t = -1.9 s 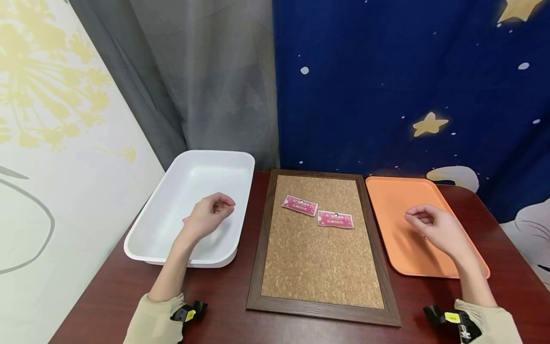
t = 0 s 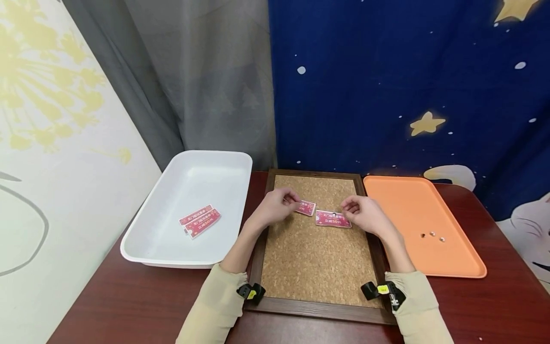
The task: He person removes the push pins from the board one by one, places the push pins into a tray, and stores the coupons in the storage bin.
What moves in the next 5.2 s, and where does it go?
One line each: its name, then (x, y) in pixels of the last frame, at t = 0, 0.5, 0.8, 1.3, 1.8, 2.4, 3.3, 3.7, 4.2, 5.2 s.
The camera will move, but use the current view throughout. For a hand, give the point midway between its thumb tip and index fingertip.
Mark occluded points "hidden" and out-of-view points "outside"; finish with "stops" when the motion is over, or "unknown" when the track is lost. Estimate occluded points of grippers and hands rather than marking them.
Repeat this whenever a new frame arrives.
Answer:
pink coupon: (333, 219) (333, 219) (333, 219) (332, 219) (332, 219) (332, 219) (332, 219) (332, 219) (331, 216) (311, 203)
metal push pin: (334, 213) (334, 213) (334, 213) (333, 213) (333, 213) (332, 213) (332, 212) (331, 212) (332, 209) (348, 199)
left hand: (294, 205) (306, 209) (311, 212) (313, 213) (313, 213) (314, 213) (314, 214) (315, 213) (313, 210) (292, 197)
right hand: (339, 211) (333, 215) (331, 216) (331, 215) (331, 215) (330, 215) (331, 215) (329, 215) (329, 212) (346, 201)

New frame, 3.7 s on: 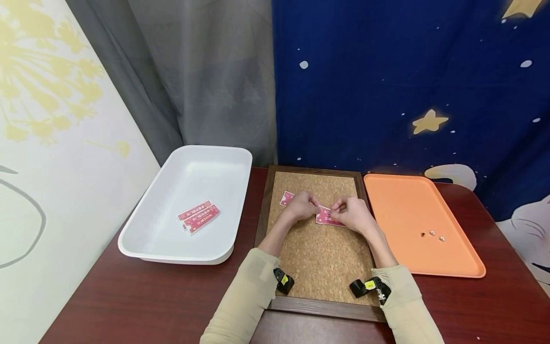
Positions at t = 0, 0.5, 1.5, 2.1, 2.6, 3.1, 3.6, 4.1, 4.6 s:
pink coupon: (332, 217) (331, 214) (311, 201) (275, 197) (242, 197) (215, 201) (200, 209) (198, 213) (198, 215)
metal push pin: (331, 210) (332, 207) (349, 197) (362, 198) (383, 201) (413, 213) (430, 233) (429, 239) (429, 240)
left hand: (315, 211) (313, 207) (292, 194) (254, 193) (219, 195) (193, 200) (180, 207) (176, 213) (175, 217)
right hand: (330, 213) (329, 210) (347, 199) (361, 201) (381, 203) (411, 213) (429, 233) (431, 240) (431, 240)

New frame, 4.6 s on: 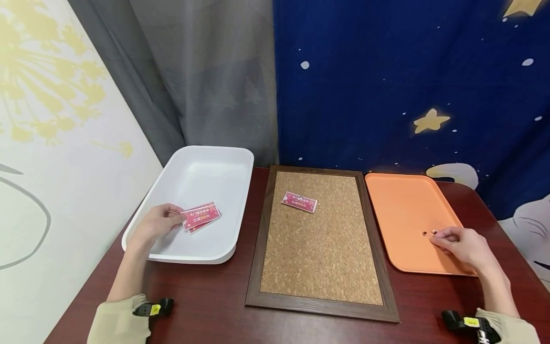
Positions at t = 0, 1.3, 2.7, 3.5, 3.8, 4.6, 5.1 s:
left hand: (178, 217) (199, 206) (253, 195) (280, 192) (283, 193) stops
right hand: (433, 239) (422, 223) (351, 209) (323, 203) (314, 202) (300, 200) (297, 199)

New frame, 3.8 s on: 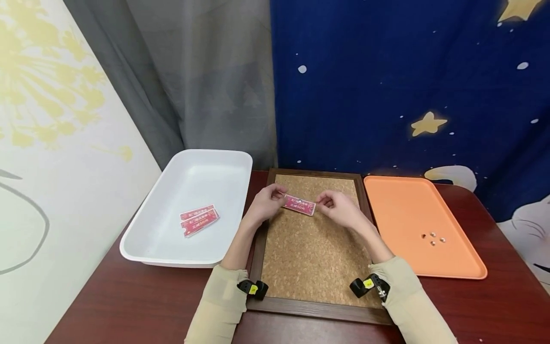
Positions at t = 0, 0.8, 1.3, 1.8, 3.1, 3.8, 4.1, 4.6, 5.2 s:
metal push pin: (300, 202) (300, 202) (300, 201) (299, 200) (297, 201) (297, 201) (297, 200) (304, 203) (318, 205)
left hand: (282, 196) (282, 199) (282, 199) (281, 198) (283, 204) (282, 204) (282, 204) (281, 207) (279, 213)
right hand: (313, 205) (299, 203) (296, 202) (297, 200) (294, 203) (293, 203) (295, 202) (302, 204) (315, 207)

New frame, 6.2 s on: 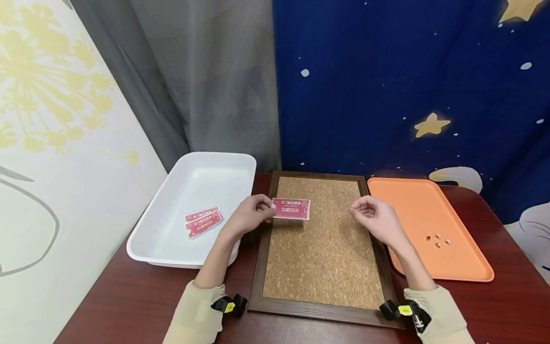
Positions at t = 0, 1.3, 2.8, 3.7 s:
pink coupon: (290, 208) (226, 208) (202, 218) (203, 220)
metal push pin: (351, 208) (420, 225) (420, 243) (421, 243)
left hand: (270, 211) (207, 215) (179, 225) (182, 214)
right hand: (347, 210) (417, 226) (419, 244) (424, 233)

